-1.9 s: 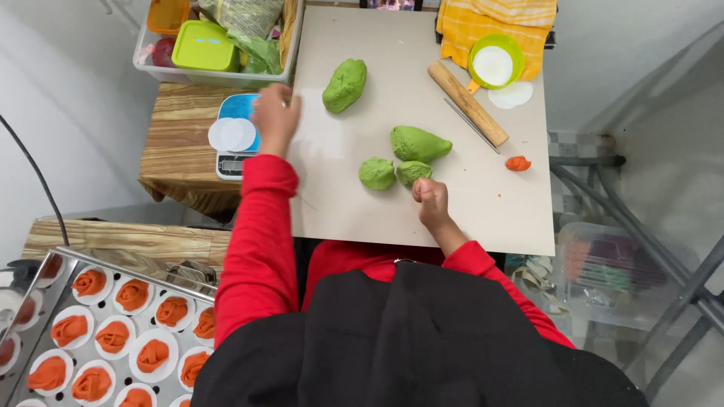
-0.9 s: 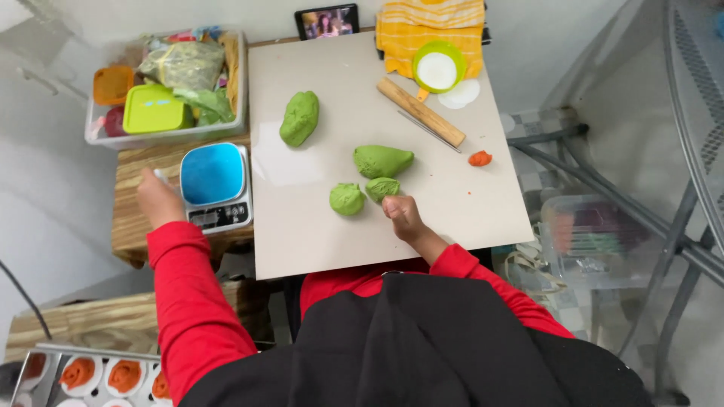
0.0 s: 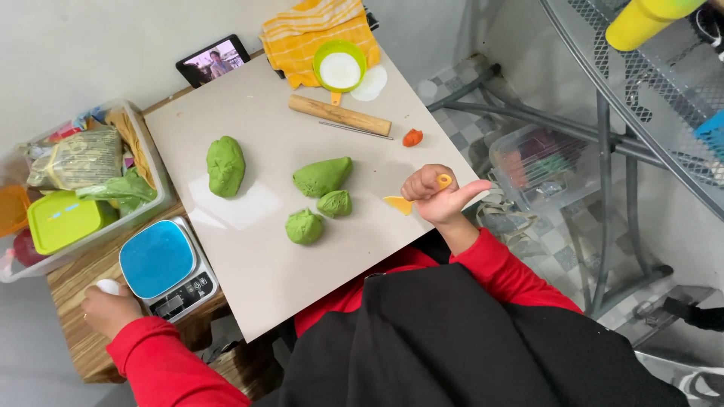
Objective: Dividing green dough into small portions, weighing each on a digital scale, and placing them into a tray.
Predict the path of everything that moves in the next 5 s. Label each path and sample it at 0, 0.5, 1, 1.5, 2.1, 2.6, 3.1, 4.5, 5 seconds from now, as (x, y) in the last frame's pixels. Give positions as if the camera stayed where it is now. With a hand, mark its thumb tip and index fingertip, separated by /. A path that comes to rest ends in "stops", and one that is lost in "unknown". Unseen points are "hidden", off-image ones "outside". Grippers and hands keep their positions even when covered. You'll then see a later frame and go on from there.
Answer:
yellow plastic dough knife: (405, 202) (406, 205) (358, 226) (353, 209) (344, 181) (349, 203) hidden hidden hidden
left hand: (119, 287)/(102, 293) (100, 287)/(92, 296) (263, 186)/(255, 181) (321, 220)/(316, 215) (316, 222)/(313, 224) (306, 220)/(289, 208) (312, 233)/(288, 225) (224, 276)/(186, 298) (243, 273)/(205, 281)
right hand: (490, 188)/(438, 187) (491, 189)/(441, 188) (375, 186)/(370, 211) (319, 198)/(331, 213) (370, 202)/(346, 189) (371, 205)/(352, 211) (302, 199)/(312, 216) (294, 193)/(305, 212) (289, 198)/(302, 217)

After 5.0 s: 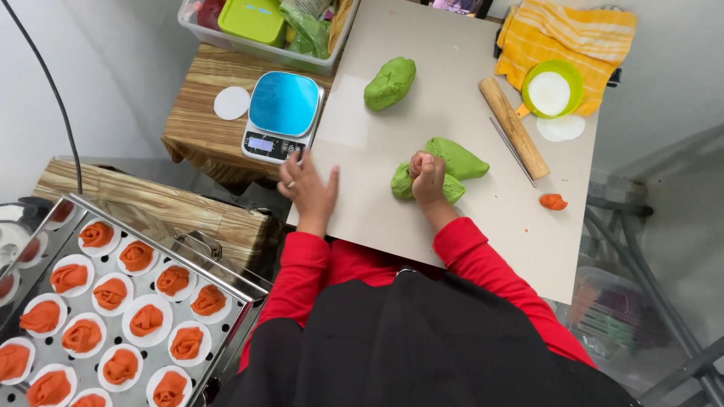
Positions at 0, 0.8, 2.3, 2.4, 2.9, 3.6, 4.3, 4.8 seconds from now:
yellow plastic dough knife: hidden hidden (396, 182) (398, 185) (401, 193) (406, 203) (426, 211) (415, 196)
round green dough ball: (403, 182) (400, 184) (384, 187) (383, 187) (383, 182) (409, 187) stops
small green dough portion: hidden hidden hidden hidden hidden (380, 183) (279, 103) (278, 107)
left hand: (339, 172)/(309, 151) (400, 199)/(398, 180) (395, 197)/(385, 172) (392, 194)/(382, 174) (396, 189)/(384, 174) (389, 189)/(376, 174) (286, 106)/(276, 99) (397, 173)/(390, 156)
right hand: (429, 152)/(420, 175) (425, 165)/(421, 189) (415, 156)/(411, 178) (414, 157)/(411, 179) (398, 155)/(397, 177) (431, 168)/(424, 190) (385, 218)/(398, 225) (408, 205)/(411, 218)

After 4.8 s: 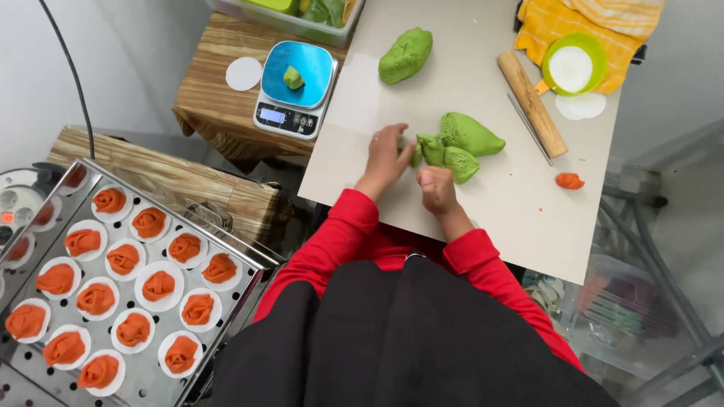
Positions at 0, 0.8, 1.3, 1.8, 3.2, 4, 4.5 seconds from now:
yellow plastic dough knife: (430, 166) (413, 141) (404, 152) (405, 152) (404, 156) (440, 165) (464, 172)
round green dough ball: (430, 148) (410, 158) (429, 145) stops
small green dough portion: (293, 78) (293, 78) (293, 78) (293, 78) (293, 78) (310, 69) (340, 50)
left hand: (412, 145)/(406, 126) (404, 162)/(404, 154) (402, 163)/(400, 159) (342, 101)/(329, 89) (381, 123)/(389, 104) (311, 71)/(300, 61) (342, 53)/(344, 45)
right hand: (424, 175)/(425, 189) (446, 121)/(433, 144) (424, 127)/(415, 152) (440, 117)/(426, 140) (440, 120)/(424, 140) (420, 175)/(423, 185) (451, 193)/(448, 201)

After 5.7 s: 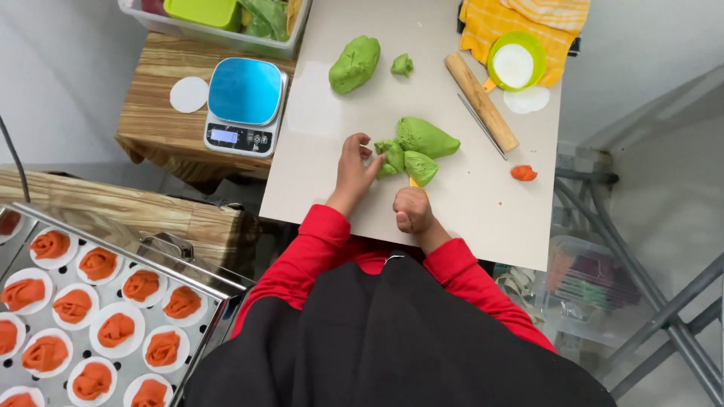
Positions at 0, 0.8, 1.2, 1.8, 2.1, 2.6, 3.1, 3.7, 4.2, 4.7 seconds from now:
yellow plastic dough knife: (414, 182) (416, 189) (421, 193) (417, 189) (384, 165) (380, 164) (376, 163) (377, 162) (373, 160) hidden
round green dough ball: (390, 151) (390, 151) (390, 151) (390, 159) (387, 165) (373, 173) hidden hidden hidden hidden
small green dough portion: (386, 170) (298, 111) (241, 93) stops
left hand: (383, 157)/(368, 140) (307, 114)/(290, 106) (251, 94)/(226, 80) (389, 155)/(385, 147) (380, 172)/(379, 163) (378, 174)/(372, 167) (357, 159)/(349, 155) (277, 98)/(265, 97) (343, 146)/(338, 141) (348, 148)/(345, 144)
right hand: (397, 217)/(400, 215) (393, 221)/(398, 218) (393, 220)/(398, 218) (391, 218)/(397, 218) (424, 179)/(409, 187) (393, 151)/(387, 172) (393, 135)/(387, 159) (400, 137)/(389, 158) (392, 139)/(384, 161) (386, 140)/(381, 162)

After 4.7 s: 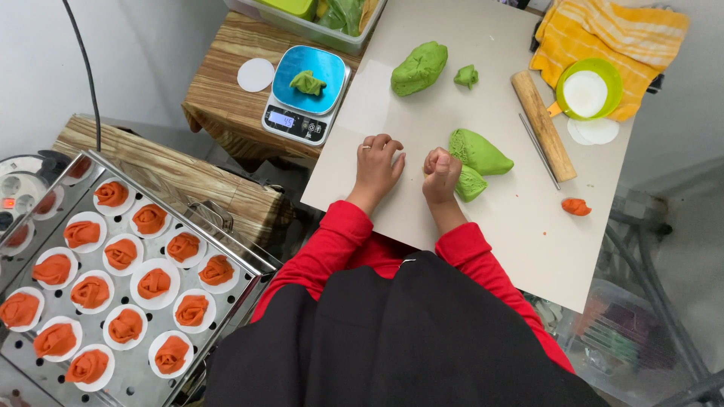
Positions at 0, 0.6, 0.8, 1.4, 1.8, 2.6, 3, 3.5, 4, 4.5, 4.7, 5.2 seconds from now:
yellow plastic dough knife: hidden hidden hidden (432, 196) (433, 179) hidden hidden hidden hidden hidden hidden hidden
left hand: (402, 154)/(400, 149) (418, 177)/(423, 171) (418, 177)/(433, 161) (425, 176)/(427, 172) (426, 178)/(424, 173) (423, 177)/(417, 173) (376, 131)/(369, 117) (316, 74)/(312, 70) (409, 150)/(412, 140) (424, 178)/(426, 171) (422, 170)/(425, 166) (313, 82)/(317, 73)
right hand: (445, 153)/(434, 173) (426, 170)/(420, 185) (444, 174)/(434, 191) (467, 180)/(451, 196) (479, 175)/(456, 185) (432, 151)/(425, 170) (445, 144)/(433, 167) (441, 147)/(430, 168) (413, 161)/(412, 179) (441, 177)/(432, 195) stops

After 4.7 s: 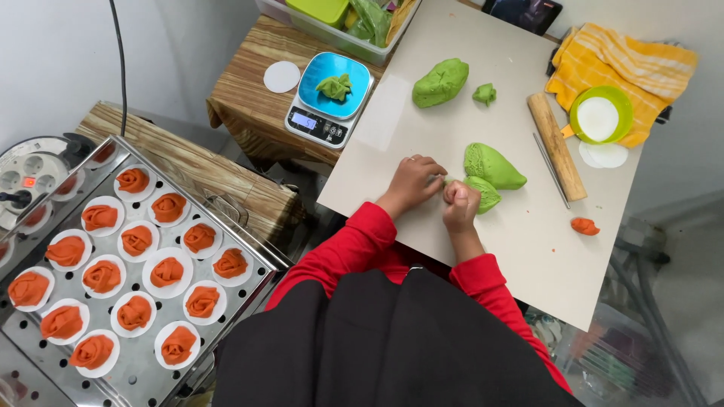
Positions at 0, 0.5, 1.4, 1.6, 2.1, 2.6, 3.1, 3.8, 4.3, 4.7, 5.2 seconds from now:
left hand: (441, 178)/(444, 174) (340, 87)/(345, 78) (440, 187)/(440, 186) (439, 186)/(436, 182) (440, 185)/(434, 176) (348, 71)/(351, 69) (395, 106)/(393, 93) (416, 145)/(422, 139) (359, 84)/(359, 67) (348, 88)/(354, 85) (419, 116)/(416, 115)
right hand: (462, 188)/(452, 205) (460, 189)/(453, 205) (493, 174)/(470, 188) (483, 162)/(464, 182) (452, 153)/(442, 174) (451, 156)/(439, 178) (446, 156)/(438, 179) (452, 157)/(440, 180) stops

